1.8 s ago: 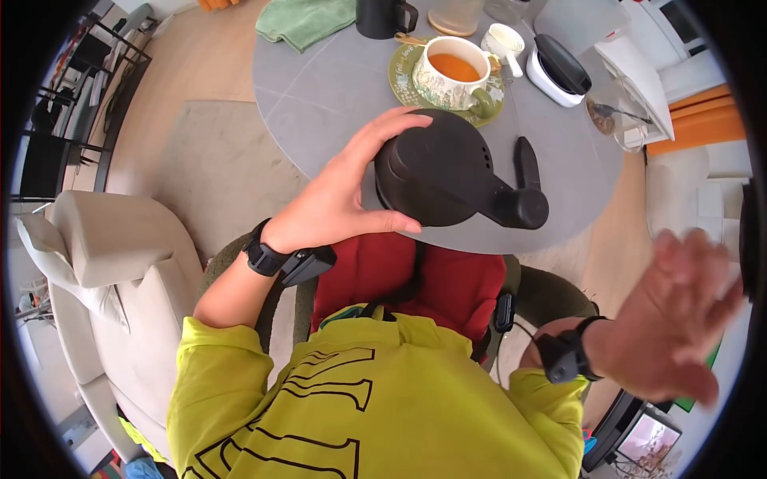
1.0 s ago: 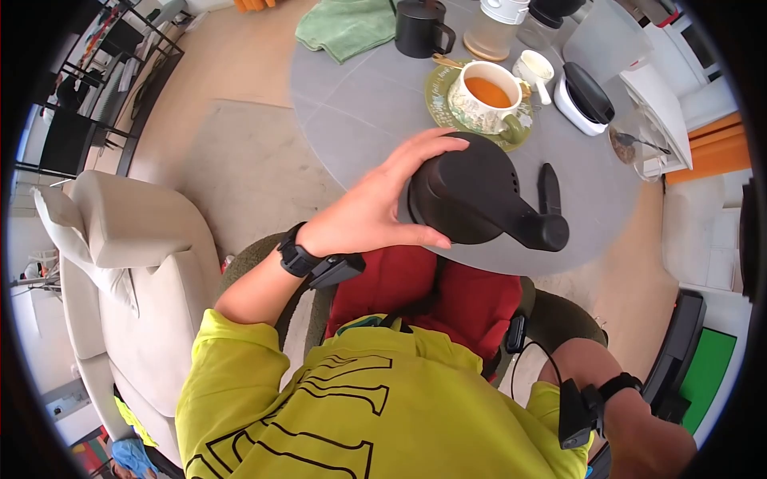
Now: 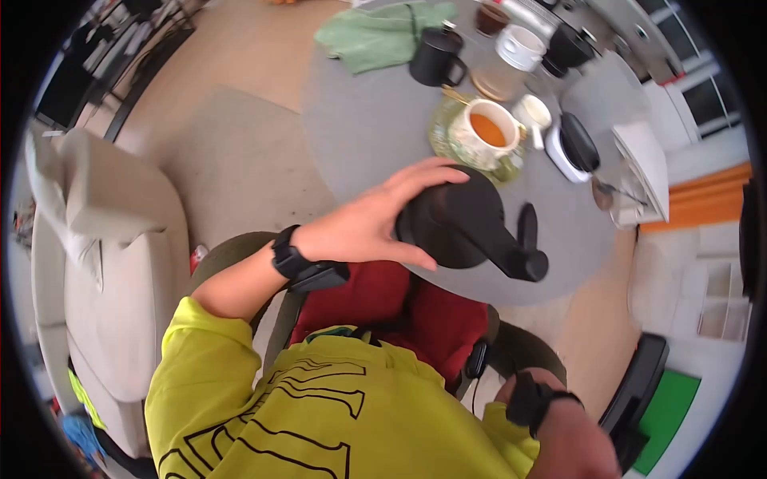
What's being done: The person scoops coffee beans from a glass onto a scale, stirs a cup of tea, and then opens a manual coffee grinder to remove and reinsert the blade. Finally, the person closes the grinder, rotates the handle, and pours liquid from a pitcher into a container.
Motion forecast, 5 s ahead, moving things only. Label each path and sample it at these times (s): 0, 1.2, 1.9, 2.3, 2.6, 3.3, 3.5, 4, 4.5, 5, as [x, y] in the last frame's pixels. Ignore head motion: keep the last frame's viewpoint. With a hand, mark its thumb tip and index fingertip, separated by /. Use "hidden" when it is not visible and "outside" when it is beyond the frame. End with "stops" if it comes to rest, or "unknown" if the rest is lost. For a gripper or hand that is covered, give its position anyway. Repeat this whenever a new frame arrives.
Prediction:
black hand-crank grinder: [453, 218] hidden [461, 218] [462, 219] [469, 222] [469, 221] [461, 222] [460, 221] [465, 221] [445, 179]

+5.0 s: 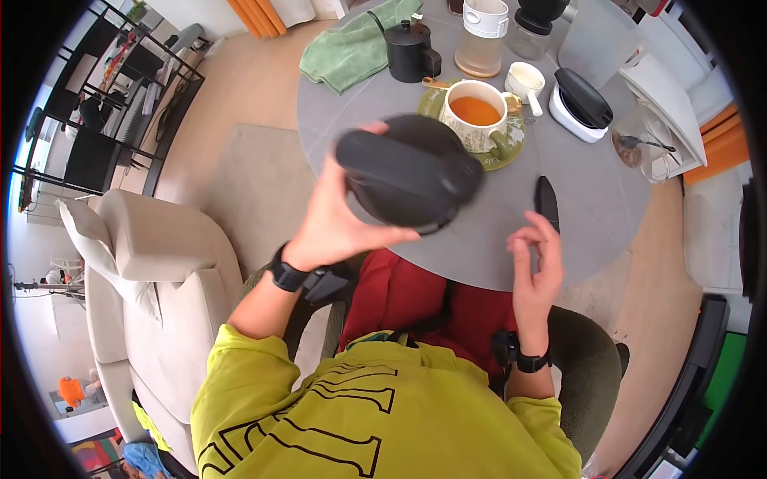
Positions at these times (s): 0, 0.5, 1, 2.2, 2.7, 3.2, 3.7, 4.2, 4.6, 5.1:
black hand-crank grinder: [407, 174] [344, 79] [349, 79] stops
left hand: [410, 234]/[376, 129] [361, 98]/[316, 53] [369, 98]/[327, 57] outside outside outside unknown
right hand: [516, 240]/[527, 216] [503, 240]/[511, 217] [503, 243]/[511, 220] unknown

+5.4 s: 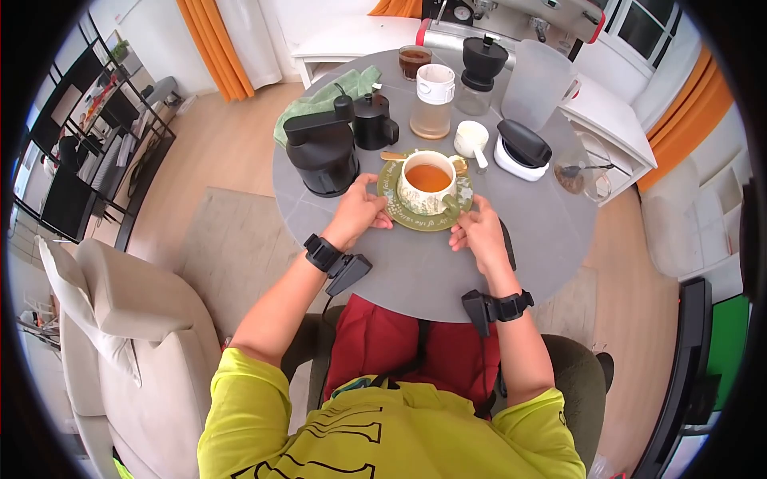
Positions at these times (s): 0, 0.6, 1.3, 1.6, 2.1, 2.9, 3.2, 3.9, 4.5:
gold spoon with wooden handle: [404, 157] [408, 159] [409, 163] [414, 159] [415, 157] [404, 175] [414, 176] [404, 189] [402, 182]
left hand: [386, 199]/[381, 183] [387, 205]/[381, 190] [390, 157]/[384, 157] [384, 152]/[382, 155] [367, 149]/[367, 149] [375, 161]/[378, 160] [394, 164]/[399, 163] [375, 183]/[381, 181] [372, 179]/[374, 175]
right hand: [461, 210]/[468, 196] [463, 216]/[467, 202] [466, 208]/[471, 198] [466, 210]/[470, 198] [463, 216]/[470, 197] [462, 221]/[468, 198] [461, 225]/[470, 201] [471, 229]/[472, 206] [473, 235]/[475, 210]

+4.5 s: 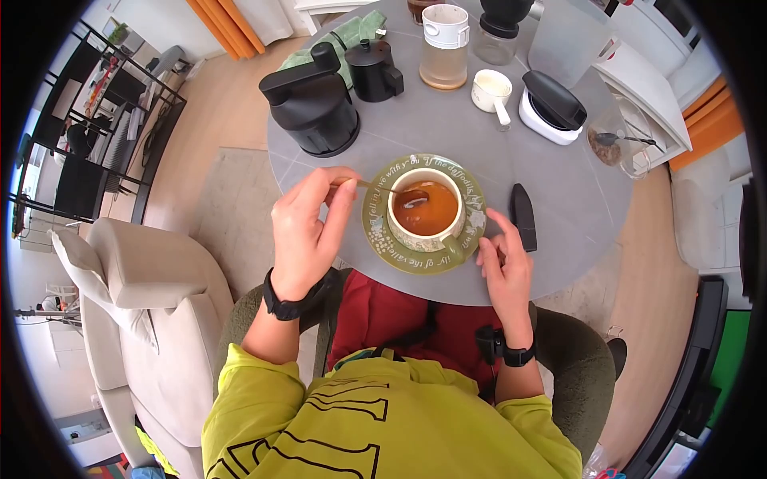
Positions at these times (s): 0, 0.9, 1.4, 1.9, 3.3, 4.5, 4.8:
gold spoon with wooden handle: [385, 189] [379, 206] [400, 212] [376, 234] [379, 221] [373, 253] [394, 240]
left hand: [348, 183]/[350, 177] [339, 201]/[343, 194] [366, 200]/[372, 193] [341, 225]/[346, 218] [348, 222]/[352, 216] [342, 241]/[344, 237] [364, 232]/[368, 227]
right hand: [484, 241]/[490, 210] [482, 252]/[489, 223] [481, 258]/[488, 228] unknown

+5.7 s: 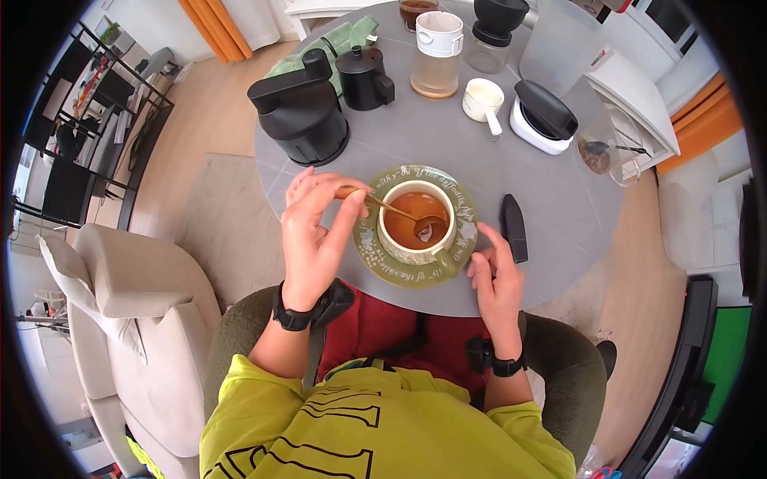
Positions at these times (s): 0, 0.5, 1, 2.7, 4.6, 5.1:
gold spoon with wooden handle: [391, 208] [373, 212] [390, 193] [393, 194] [386, 193] [388, 221]
left hand: [357, 196]/[362, 191] [340, 201]/[344, 197] [358, 189]/[361, 187] [363, 192]/[366, 192] [356, 199]/[362, 194] [354, 214]/[359, 209]

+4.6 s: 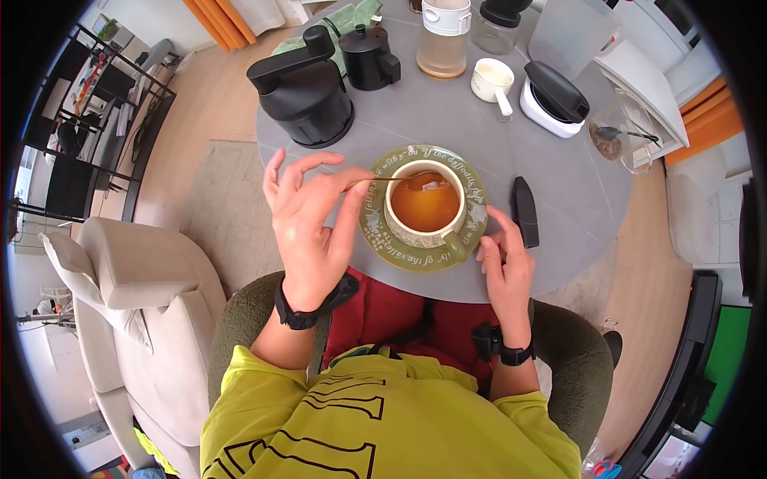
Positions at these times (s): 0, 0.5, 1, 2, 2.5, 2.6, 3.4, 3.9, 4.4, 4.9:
gold spoon with wooden handle: [391, 180] [393, 209] [381, 191] [382, 202] [401, 184] [396, 183] [395, 182] [397, 206] [388, 189] [405, 200]
left hand: [359, 185]/[365, 181] [357, 201]/[363, 196] [348, 190]/[351, 187] [340, 194]/[344, 191] [363, 191]/[368, 184] [359, 191]/[362, 184] [355, 187]/[361, 183] [362, 199]/[366, 196] [349, 193]/[352, 188] [369, 195]/[373, 191]

